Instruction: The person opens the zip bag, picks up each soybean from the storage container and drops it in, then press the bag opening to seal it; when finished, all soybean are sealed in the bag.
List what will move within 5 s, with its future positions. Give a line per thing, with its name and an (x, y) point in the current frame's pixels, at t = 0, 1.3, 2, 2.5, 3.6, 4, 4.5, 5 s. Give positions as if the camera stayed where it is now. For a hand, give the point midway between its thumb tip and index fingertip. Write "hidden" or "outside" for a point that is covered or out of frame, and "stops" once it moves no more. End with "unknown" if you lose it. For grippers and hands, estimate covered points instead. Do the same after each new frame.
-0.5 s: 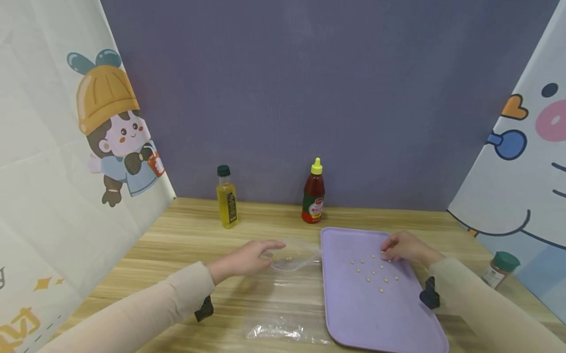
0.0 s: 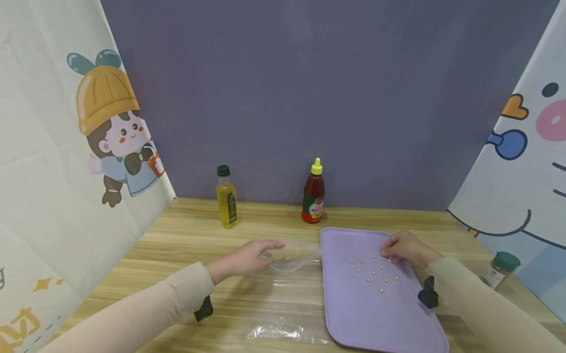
soybean: (389, 259) (329, 233) (305, 240) hidden hidden hidden hidden hidden
soybean: hidden hidden hidden hidden (388, 261) (387, 261) (380, 244) (352, 233)
right hand: (387, 255) (332, 235) (307, 240) (341, 236) (395, 265) (394, 264) (384, 247) (355, 233)

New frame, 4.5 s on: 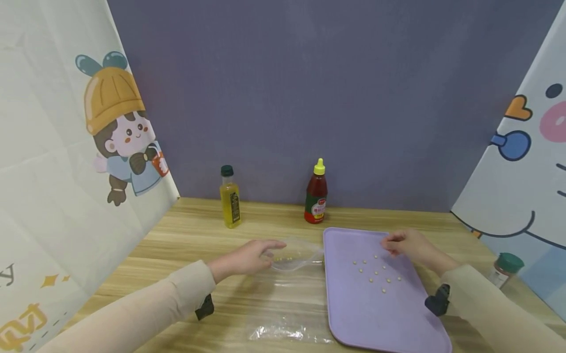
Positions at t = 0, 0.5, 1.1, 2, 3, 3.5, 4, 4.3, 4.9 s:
soybean: (383, 244) (354, 233) (311, 237) hidden hidden hidden hidden hidden hidden
soybean: (376, 256) (376, 256) (376, 256) (376, 256) (376, 256) (375, 255) (361, 235) (340, 236) (308, 243)
right hand: (386, 248) (357, 233) (314, 237) (338, 235) (380, 261) (380, 257) (363, 239) (342, 238) (311, 243)

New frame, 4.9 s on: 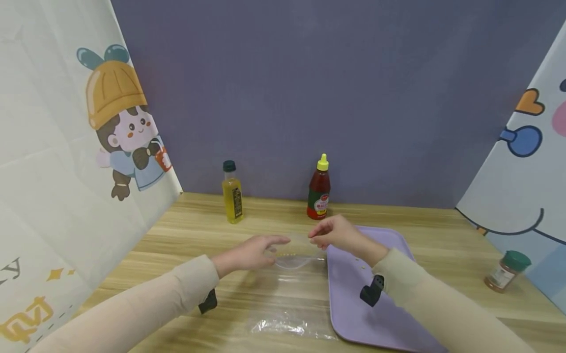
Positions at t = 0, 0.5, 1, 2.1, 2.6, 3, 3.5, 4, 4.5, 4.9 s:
soybean: (357, 259) (357, 259) (357, 259) (357, 260) (347, 248) (327, 236) (312, 242) hidden hidden hidden
right hand: (314, 240) (326, 238) (348, 239) (359, 260) (351, 249) (331, 237) (315, 242) (329, 238) (358, 242) (370, 251)

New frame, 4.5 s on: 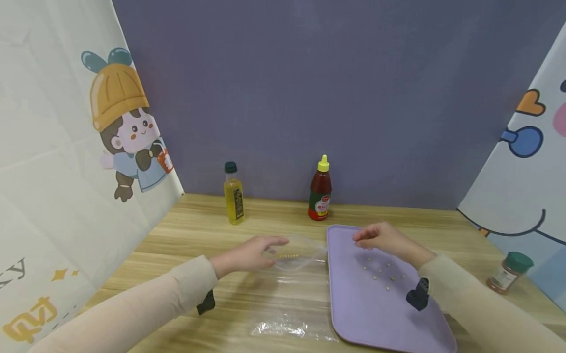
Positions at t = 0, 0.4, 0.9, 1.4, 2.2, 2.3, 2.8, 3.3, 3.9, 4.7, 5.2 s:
soybean: (369, 260) (369, 260) (368, 260) (368, 257) (328, 236) (321, 239) (316, 243) hidden hidden hidden hidden
right hand: (359, 243) (371, 252) (370, 263) (373, 259) (330, 237) (323, 239) (319, 243) (342, 241) (364, 260) (366, 272) (362, 263)

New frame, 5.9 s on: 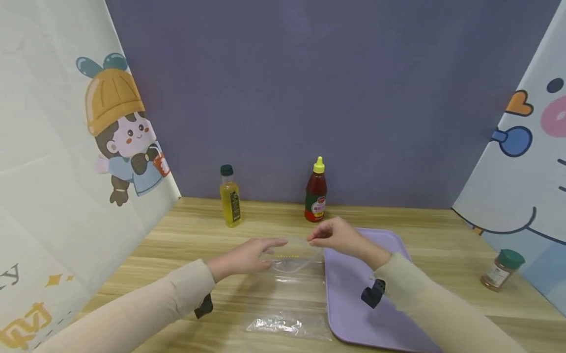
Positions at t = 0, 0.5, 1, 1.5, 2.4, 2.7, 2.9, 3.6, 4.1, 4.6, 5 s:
soybean: (384, 264) (384, 264) (384, 264) (384, 264) (382, 259) (369, 239) (357, 239) (311, 241) (306, 240) hidden hidden
right hand: (313, 244) (316, 245) (349, 245) (381, 259) (386, 258) (373, 244) (359, 241) (313, 243) (310, 241) (347, 236) (373, 246)

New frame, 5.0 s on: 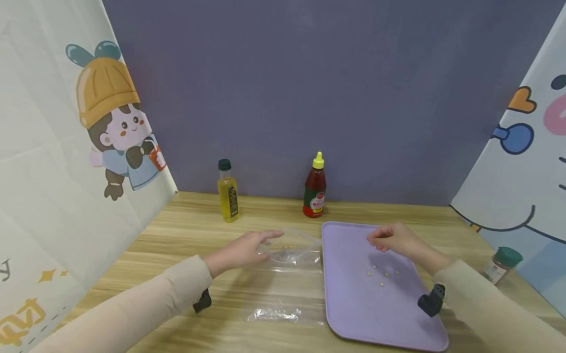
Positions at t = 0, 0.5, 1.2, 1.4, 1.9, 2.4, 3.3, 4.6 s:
soybean: (373, 267) (373, 267) (373, 266) (373, 264) (377, 265) (354, 240) (294, 229) hidden
right hand: (372, 243) (380, 268) (377, 268) (378, 267) (382, 266) (357, 241) (297, 230) (370, 276)

